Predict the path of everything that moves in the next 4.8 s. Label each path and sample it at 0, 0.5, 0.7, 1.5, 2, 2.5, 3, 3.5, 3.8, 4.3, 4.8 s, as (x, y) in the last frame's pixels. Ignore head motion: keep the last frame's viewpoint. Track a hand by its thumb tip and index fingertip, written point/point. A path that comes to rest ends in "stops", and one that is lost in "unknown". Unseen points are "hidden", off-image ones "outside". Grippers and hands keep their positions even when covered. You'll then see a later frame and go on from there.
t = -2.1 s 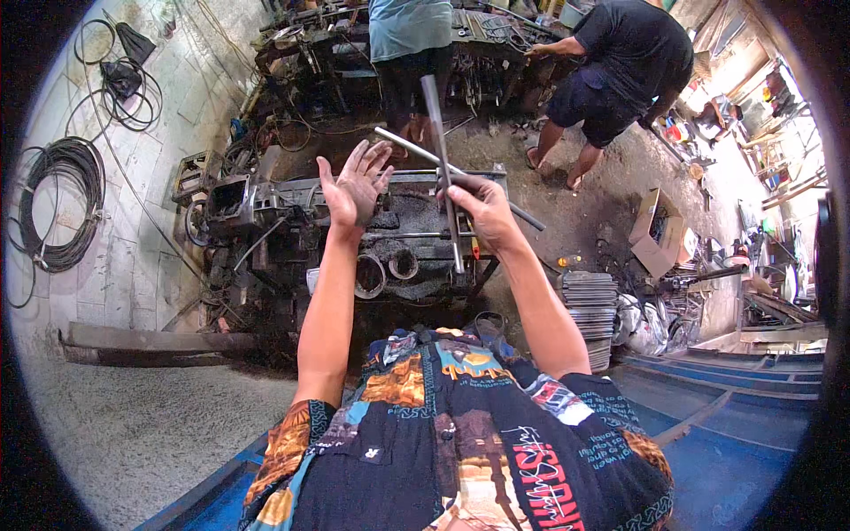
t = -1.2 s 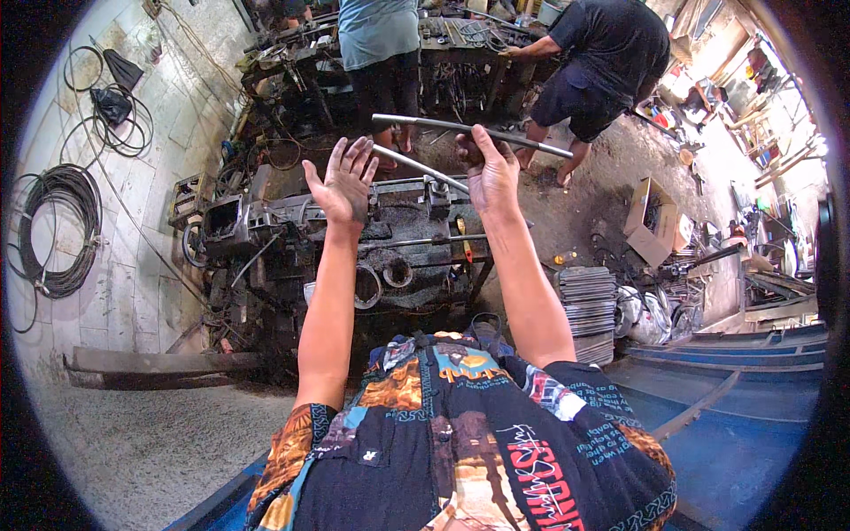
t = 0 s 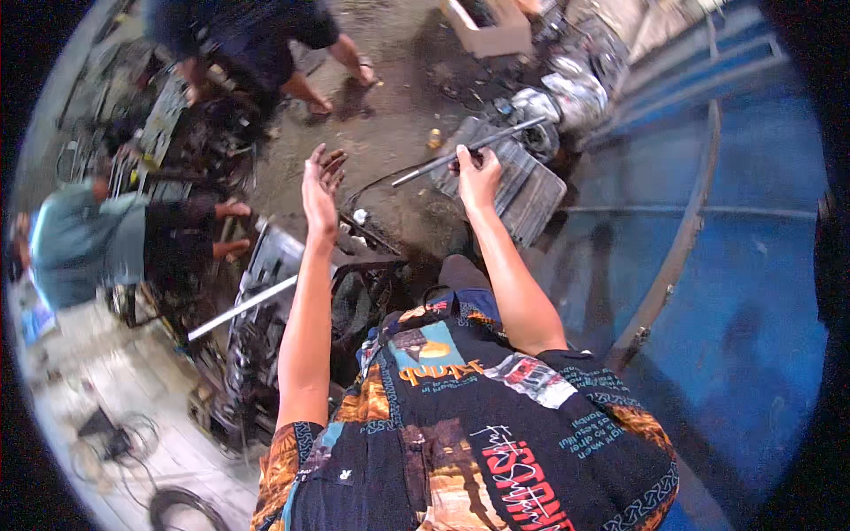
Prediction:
short steel rod: (469, 149) (527, 177) (515, 186) (499, 183) hidden hidden hidden hidden hidden hidden hidden
short steel rod: hidden hidden hidden hidden (529, 207) (516, 204) (515, 205) (516, 210) (522, 206) (518, 164) (388, 134)
left hand: (304, 161)/(323, 145) (483, 135)/(484, 139) (492, 151)/(490, 152) (496, 166)/(493, 161) (496, 177)/(493, 170) (492, 184)/(488, 177) (491, 185)/(487, 178) (489, 187)/(483, 179) (486, 183)/(481, 175) (459, 158)/(454, 146) (291, 188)/(293, 173)
right hand: (460, 146)/(461, 155) (523, 176)/(529, 181) (512, 185)/(518, 189) (496, 185)/(498, 184) (523, 215)/(528, 212) (540, 223)/(547, 221) (516, 206)/(524, 204) (519, 211)/(520, 208) (521, 204)/(519, 200) (516, 164)/(513, 161) (391, 138)/(388, 131)

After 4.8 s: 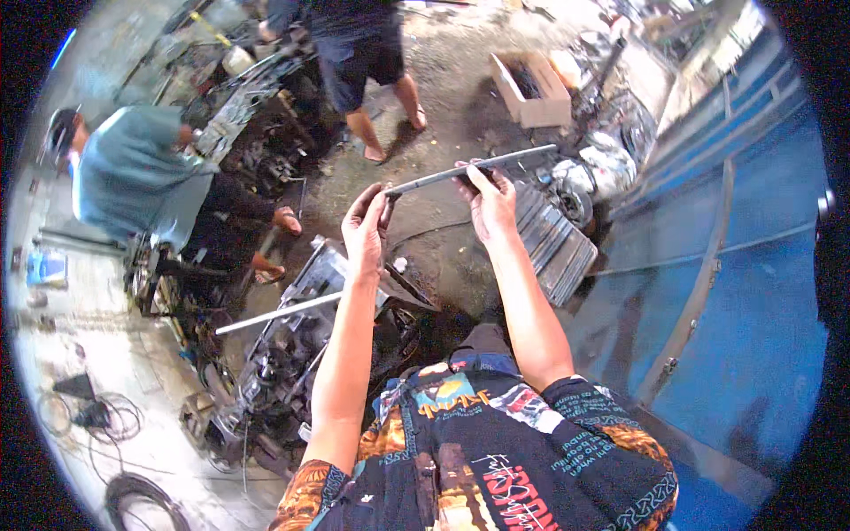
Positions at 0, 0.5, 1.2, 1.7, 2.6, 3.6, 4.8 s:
short steel rod: (469, 167) (268, 245) (209, 266) (231, 288) (393, 219) (357, 271) (329, 299)
long steel pipe handle: (299, 307) (299, 307) (299, 307) (299, 307) (288, 304) (288, 299) (317, 288)
left hand: (378, 196)/(379, 186) (204, 309)/(206, 293) (170, 342)/(170, 331) (191, 320)/(193, 312) (280, 322)/(265, 324) (276, 340)/(267, 346) (308, 331)/(311, 329)
right hand: (474, 169)/(471, 163) (258, 259)/(256, 252) (210, 257)/(207, 257) (251, 281)/(239, 270) (413, 223)/(408, 214) (357, 275)/(352, 274) (338, 284)/(327, 281)

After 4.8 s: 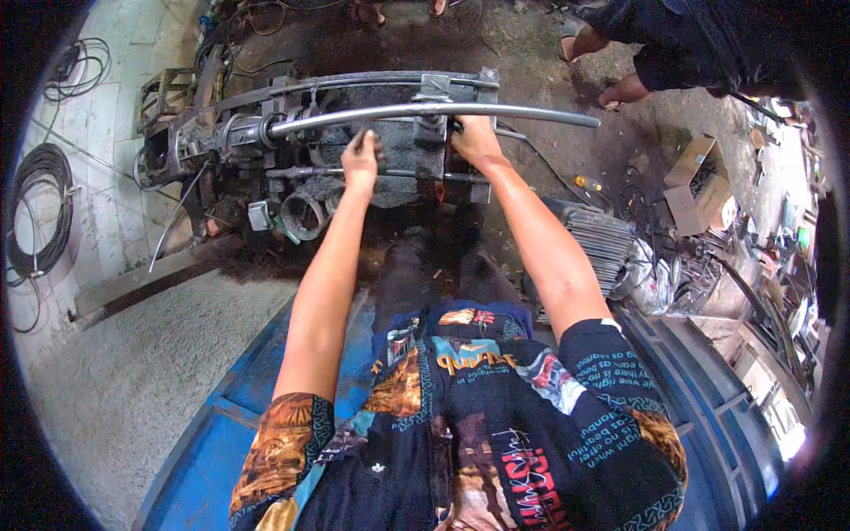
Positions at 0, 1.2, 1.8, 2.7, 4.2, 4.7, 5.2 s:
short steel rod: (428, 127) (432, 123) (435, 121) (408, 116) (435, 124) stops
long steel pipe handle: (432, 109) (432, 109) (432, 109) (432, 100) (433, 104) (439, 84) (432, 93)
left hand: (371, 132)/(375, 130) (355, 119)/(356, 118) (359, 118)/(360, 117) (314, 139)/(312, 131) (351, 171)/(335, 138) (349, 162)/(331, 167) (334, 129)/(324, 120)
right hand: (457, 130)/(450, 114) (499, 129)/(498, 124) (505, 129)/(504, 125) (487, 126)/(501, 86) (507, 76)/(497, 77) (555, 16)/(538, 24) (586, 70)/(579, 80)

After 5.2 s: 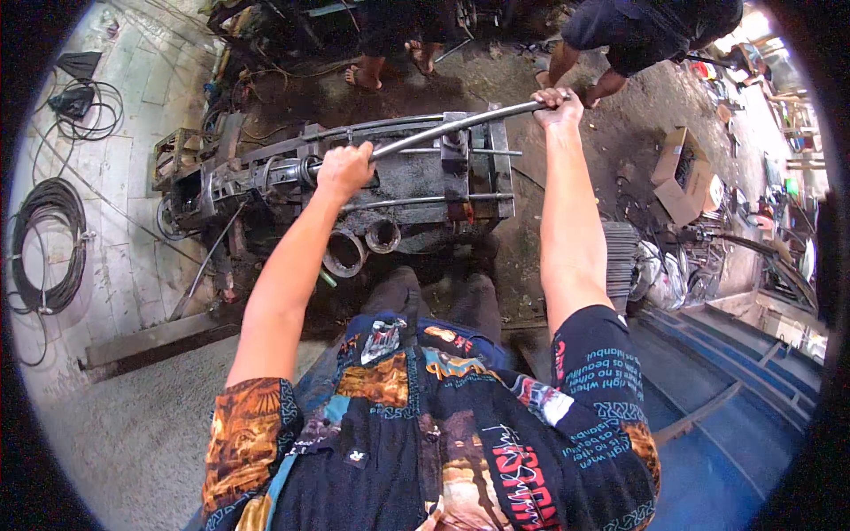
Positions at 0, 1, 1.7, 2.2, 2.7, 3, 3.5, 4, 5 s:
yellow and red brush: (467, 210) (467, 210) (467, 210) (468, 213) (469, 215) (420, 217) (413, 199) (401, 172) (472, 219)
left hand: (372, 163)/(363, 155) (371, 137)/(366, 129) (381, 143)/(380, 112) (332, 235)/(318, 209) (316, 255)/(303, 231) (341, 220)/(328, 192) (335, 227)/(317, 199) (338, 230)/(322, 200) (357, 234)/(345, 205)
right hand: (566, 86)/(563, 95) (576, 129)/(575, 139) (552, 170)/(540, 171) (467, 222)/(475, 216) (464, 223)/(471, 223) (427, 235)/(434, 231) (413, 212)/(420, 192) (404, 187)/(411, 180) (472, 222)/(480, 221)

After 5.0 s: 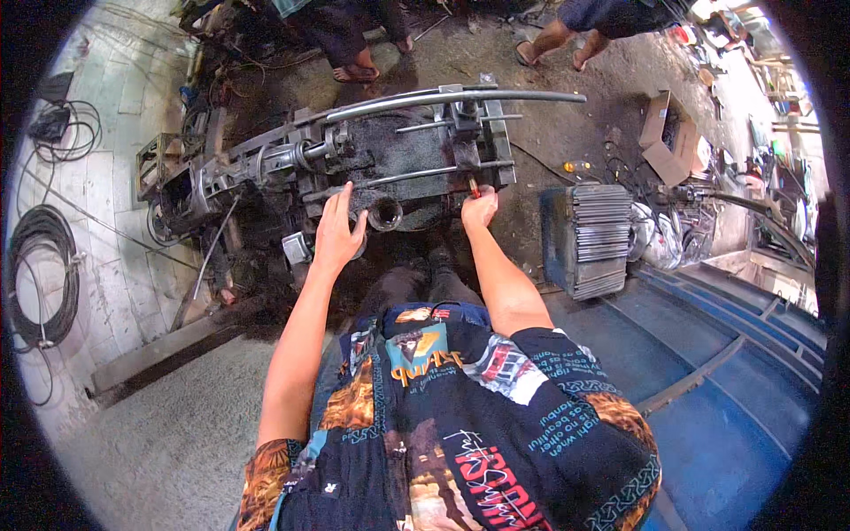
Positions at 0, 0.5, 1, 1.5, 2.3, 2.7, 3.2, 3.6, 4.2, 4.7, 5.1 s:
thin metal lever bar: (212, 246) (212, 246) (212, 246) (212, 246) (226, 240) (195, 263) (175, 256) (182, 242) (190, 231) (198, 232) (186, 243)
left hand: (363, 212)/(348, 183) (353, 226)/(334, 200) (348, 229)/(328, 205) (312, 190)/(292, 162) (186, 225)/(179, 207) (222, 246)/(215, 230) (230, 248)/(225, 232) (161, 223)/(148, 215) (171, 210)/(165, 218) (171, 218)/(165, 223) (172, 217)/(166, 221)
right hand: (474, 192)/(481, 191) (473, 206)/(478, 195) (453, 205)/(452, 200) (357, 187)/(363, 174) (238, 231)/(251, 224) (212, 245)/(225, 242) (190, 242)/(195, 223) (193, 228)/(200, 215) (198, 217)/(206, 209) (204, 218)/(211, 207) (194, 223)/(194, 222)

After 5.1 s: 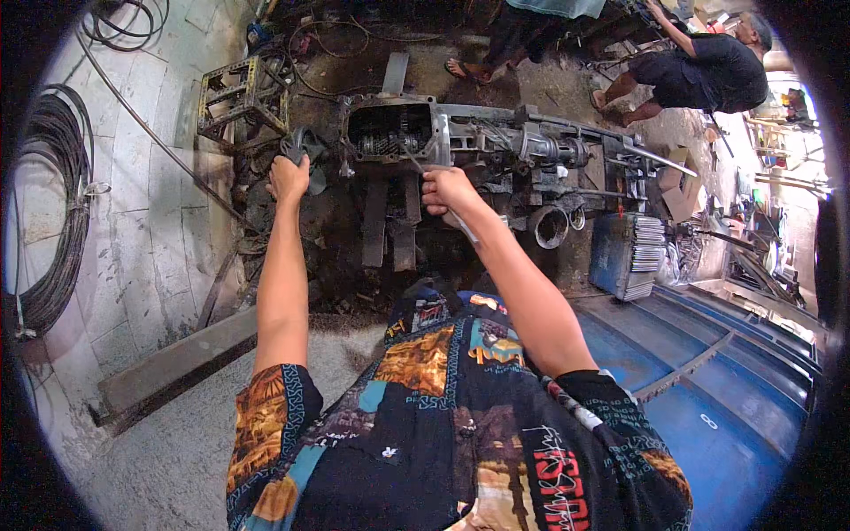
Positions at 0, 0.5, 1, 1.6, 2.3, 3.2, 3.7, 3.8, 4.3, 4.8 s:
thin metal lever bar: (441, 196) (415, 187) (414, 190) (443, 174) (484, 160) (535, 228) (520, 201) (519, 197) (513, 210) (485, 206)
left hand: (304, 158)/(281, 163) (302, 159)/(280, 165) (306, 144)/(287, 148) (301, 151)/(279, 156) (303, 149)/(278, 153) (383, 220)/(353, 196) (385, 221)/(356, 196) (385, 220)/(356, 196) (397, 222)/(374, 201) (464, 220)/(455, 200)
right hand: (425, 174)/(423, 172) (411, 167)/(405, 165) (410, 177)/(402, 174) (431, 159)/(427, 154) (486, 161)/(484, 159) (534, 220)/(530, 205) (519, 198)/(518, 198) (517, 195)/(518, 194) (500, 188)/(505, 190) (559, 170)/(561, 176)

